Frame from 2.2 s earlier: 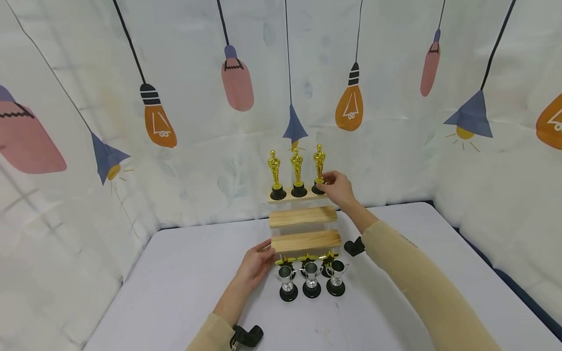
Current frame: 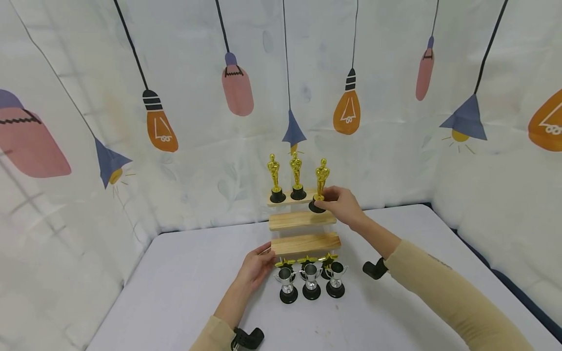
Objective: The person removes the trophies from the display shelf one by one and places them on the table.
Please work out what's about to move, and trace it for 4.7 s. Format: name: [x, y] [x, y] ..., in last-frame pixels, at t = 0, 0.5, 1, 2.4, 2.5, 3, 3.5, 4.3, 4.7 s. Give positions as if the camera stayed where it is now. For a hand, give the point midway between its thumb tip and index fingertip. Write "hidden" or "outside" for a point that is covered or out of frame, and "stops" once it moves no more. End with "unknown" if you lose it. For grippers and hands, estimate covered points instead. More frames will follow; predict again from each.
gold statuette trophy: [321, 184] [317, 194] [318, 204] [309, 236] [308, 242] [299, 263] [293, 283] [291, 303] [290, 307]
right hand: [310, 199] [307, 211] [310, 221] [299, 256] [298, 260] [289, 281] [285, 301] [283, 321] [283, 325]

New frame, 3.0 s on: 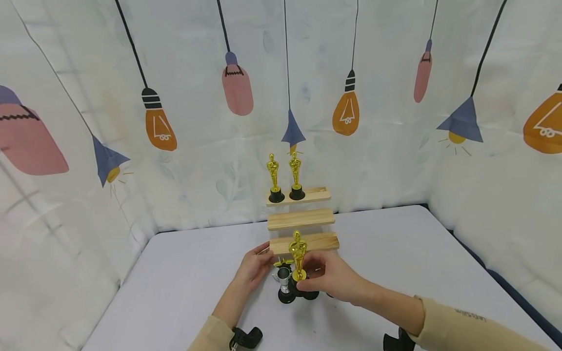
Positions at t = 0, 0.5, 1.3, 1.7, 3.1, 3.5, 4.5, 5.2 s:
gold statuette trophy: [299, 262] [292, 283] [290, 302] [289, 307] [287, 308] [286, 303] stops
right hand: [288, 280] [284, 301] [282, 321] [281, 324] [281, 323] [280, 317] [278, 313] [288, 311]

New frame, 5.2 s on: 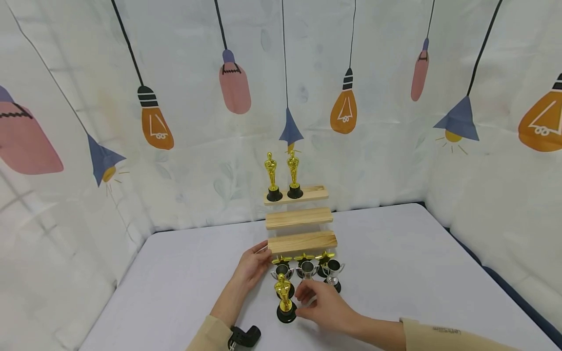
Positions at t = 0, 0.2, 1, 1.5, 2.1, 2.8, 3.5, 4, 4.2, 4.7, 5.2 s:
right hand: [287, 310] [290, 309] [288, 268] [289, 234] [292, 204] [293, 186] [287, 184] [285, 186] [284, 186] stops

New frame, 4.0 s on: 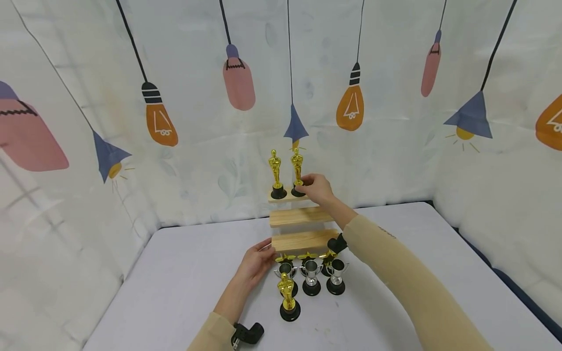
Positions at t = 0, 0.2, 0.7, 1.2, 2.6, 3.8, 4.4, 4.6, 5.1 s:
gold statuette trophy: [298, 173] [297, 172] [296, 174] [296, 175] [305, 204] [316, 251] [322, 274] [321, 280] [320, 292]
right hand: [289, 183] [288, 184] [287, 185] [286, 187] [297, 221] [306, 267] [312, 291] [311, 297] [311, 308]

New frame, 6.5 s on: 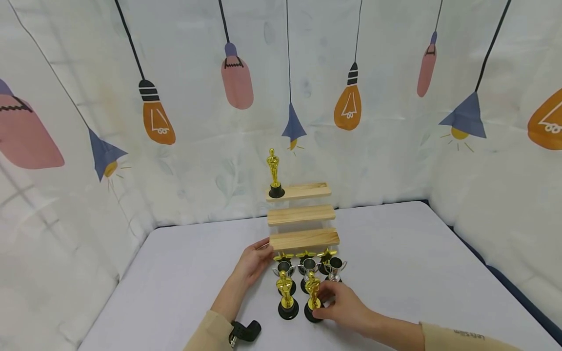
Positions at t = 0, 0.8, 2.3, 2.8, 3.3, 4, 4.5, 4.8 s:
right hand: [306, 311] [302, 306] [319, 268] [314, 241] [303, 219] [287, 198] [277, 189] [273, 187]

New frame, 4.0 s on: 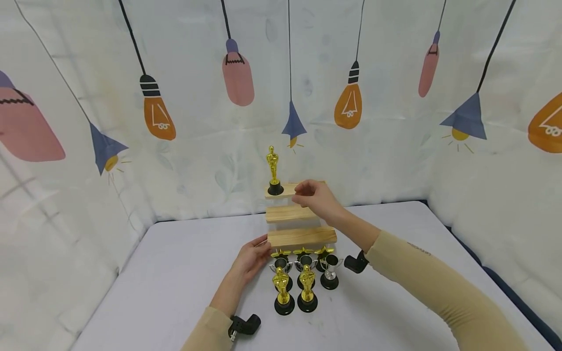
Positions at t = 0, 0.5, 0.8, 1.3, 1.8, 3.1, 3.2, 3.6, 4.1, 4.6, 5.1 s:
gold statuette trophy: [273, 171] [273, 171] [273, 171] [273, 171] [273, 170] [272, 171] [272, 171] [278, 171] [293, 174] [305, 183] [316, 202]
right hand: [285, 196] [276, 187] [272, 184] [270, 183] [264, 182] [263, 184] [263, 185] [269, 185] [283, 189] [296, 200] [306, 221]

